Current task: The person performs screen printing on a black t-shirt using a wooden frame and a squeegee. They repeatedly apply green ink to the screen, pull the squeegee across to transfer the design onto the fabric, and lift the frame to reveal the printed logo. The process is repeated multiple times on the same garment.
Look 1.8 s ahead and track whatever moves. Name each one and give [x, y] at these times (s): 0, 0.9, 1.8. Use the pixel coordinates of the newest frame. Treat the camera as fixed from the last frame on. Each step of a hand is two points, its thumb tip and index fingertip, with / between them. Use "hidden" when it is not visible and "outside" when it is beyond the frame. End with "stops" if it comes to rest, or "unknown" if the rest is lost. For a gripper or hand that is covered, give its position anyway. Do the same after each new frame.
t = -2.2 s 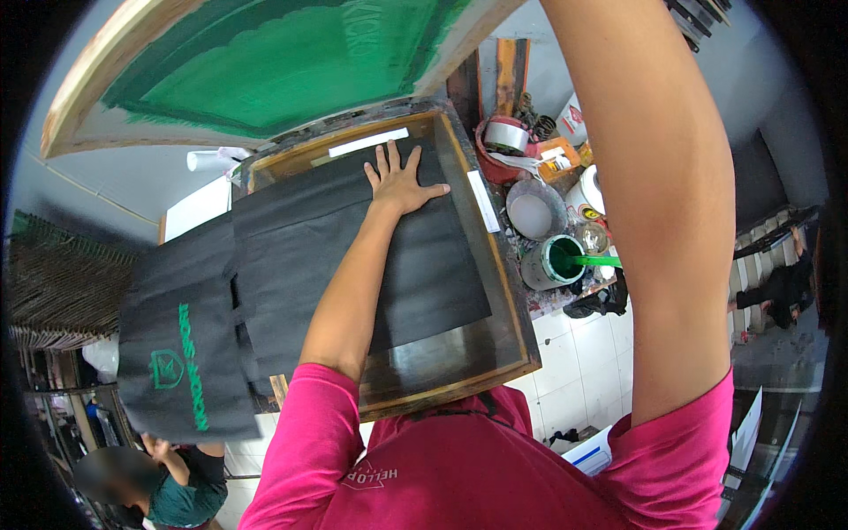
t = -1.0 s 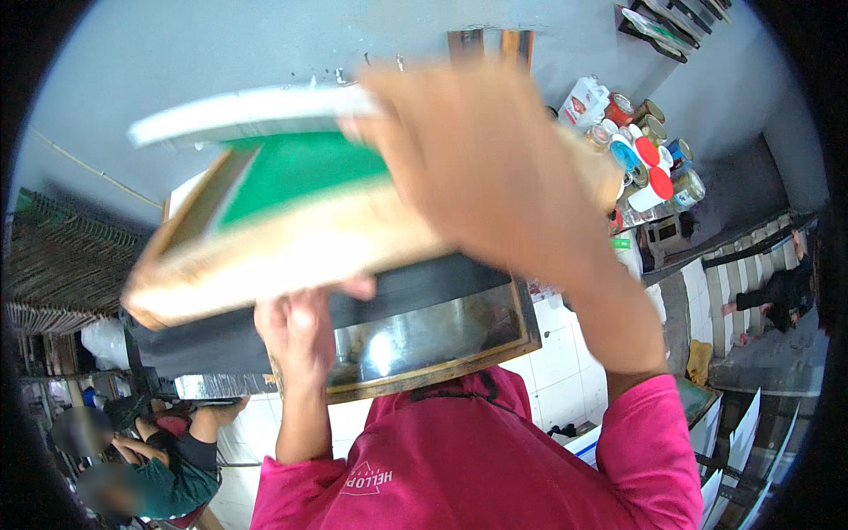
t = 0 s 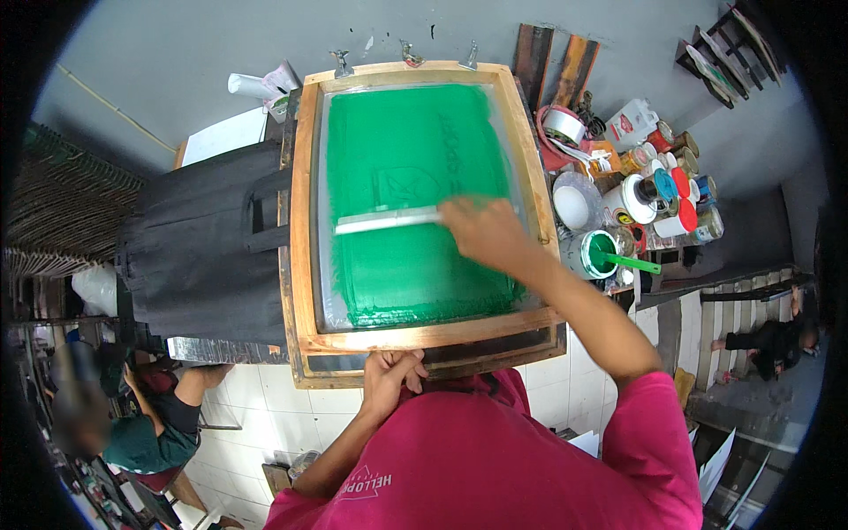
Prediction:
metal squeegee: [404, 219] [395, 97] [417, 304]
left hand: [418, 352]/[421, 371] [364, 145]/[362, 135] [380, 314]/[378, 301]
right hand: [454, 226]/[446, 210] [404, 100]/[428, 86] [444, 305]/[466, 290]

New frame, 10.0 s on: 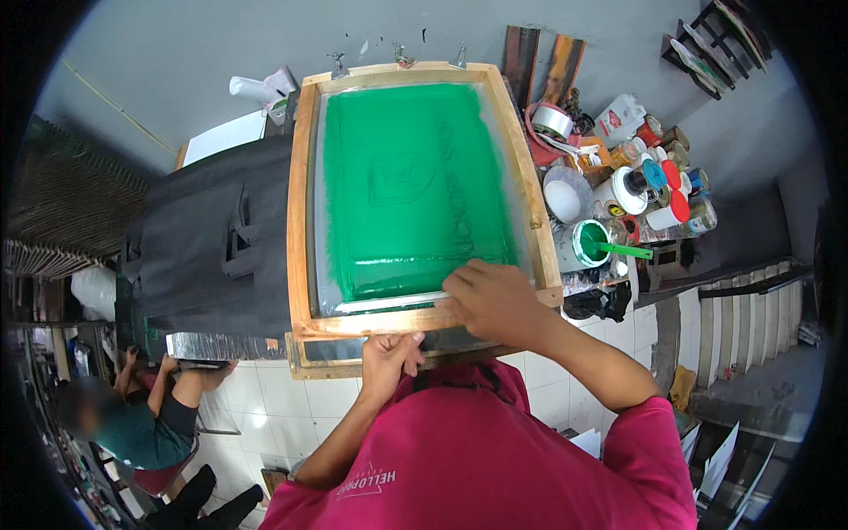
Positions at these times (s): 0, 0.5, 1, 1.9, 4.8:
metal squeegee: [404, 301] [391, 95] [389, 91] [407, 275] hidden
black fabric tote bag: [183, 252] [183, 252] [183, 252] [183, 252] [407, 204]
left hand: [419, 333]/[419, 357] [406, 344]/[421, 351] [372, 137]/[371, 121] [370, 283]/[366, 272] [509, 162]/[471, 112]
right hand: [446, 301]/[457, 288] [410, 100]/[412, 86] [400, 100]/[422, 84] [428, 280]/[455, 260] unknown

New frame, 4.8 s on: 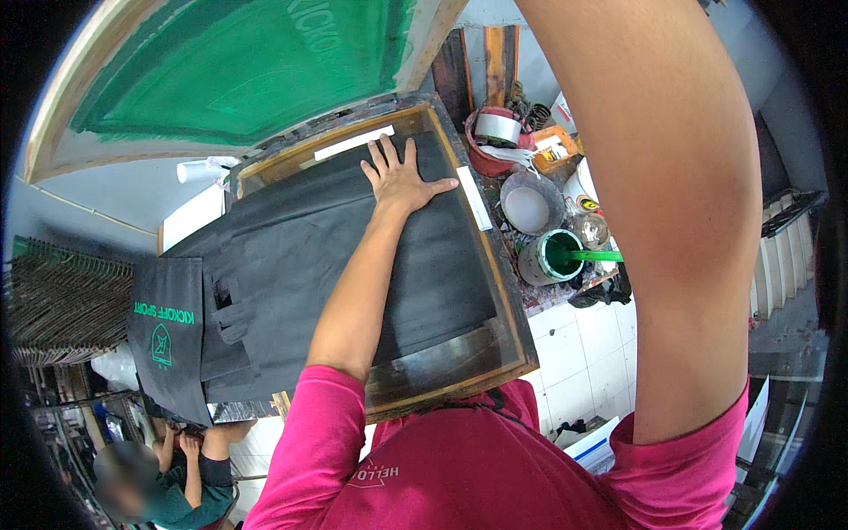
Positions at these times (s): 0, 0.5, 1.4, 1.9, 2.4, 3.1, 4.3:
wooden screen printing frame: hidden hidden [340, 253] [359, 251] [364, 249] [348, 251] [340, 268]
metal squeegee: hidden hidden [316, 326] [367, 368] [323, 176] [310, 167] [363, 365]
black fabric tote bag: [358, 258] [317, 271] [234, 299] stops

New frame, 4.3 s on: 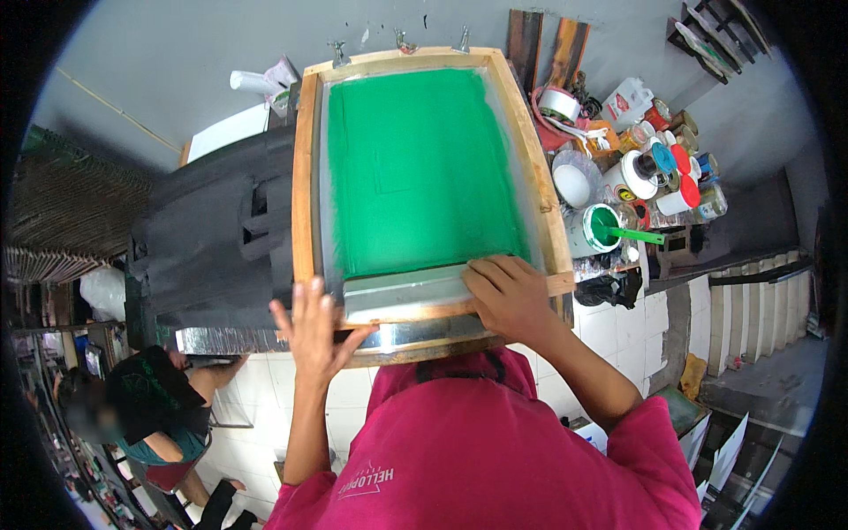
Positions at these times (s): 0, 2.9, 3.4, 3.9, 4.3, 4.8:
wooden screen printing frame: [421, 179] hidden hidden outside [431, 173] [422, 182]
metal squeegee: [417, 288] hidden hidden hidden [422, 235] [415, 296]
black fabric tote bag: [189, 241] [413, 193] [417, 192] [271, 198] stops
left hand: [371, 329]/[316, 293] [516, 146]/[486, 99] [523, 147]/[481, 98] [521, 92]/[475, 55] [412, 321]/[422, 322] [423, 323]/[427, 346]

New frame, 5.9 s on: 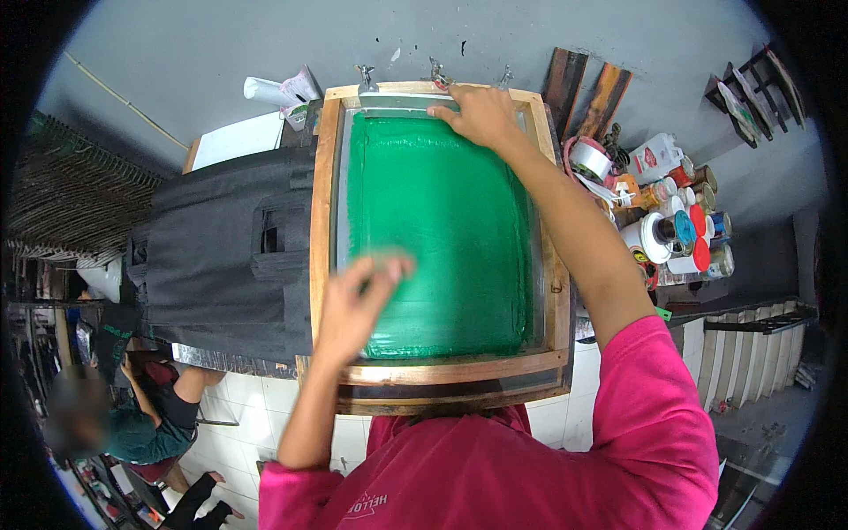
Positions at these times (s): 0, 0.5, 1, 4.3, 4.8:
metal squeegee: [417, 102] [416, 186] [425, 354] hidden [440, 331]
black fabric tote bag: [201, 258] [201, 258] [201, 258] [428, 234] [288, 272]
left hand: [393, 273]/[402, 260] [380, 189]/[372, 178] [388, 369]/[383, 351] [553, 157]/[507, 101] [411, 388]/[425, 382]
right hand: [429, 113]/[450, 92] [437, 194]/[465, 178] [464, 357]/[478, 343] unknown

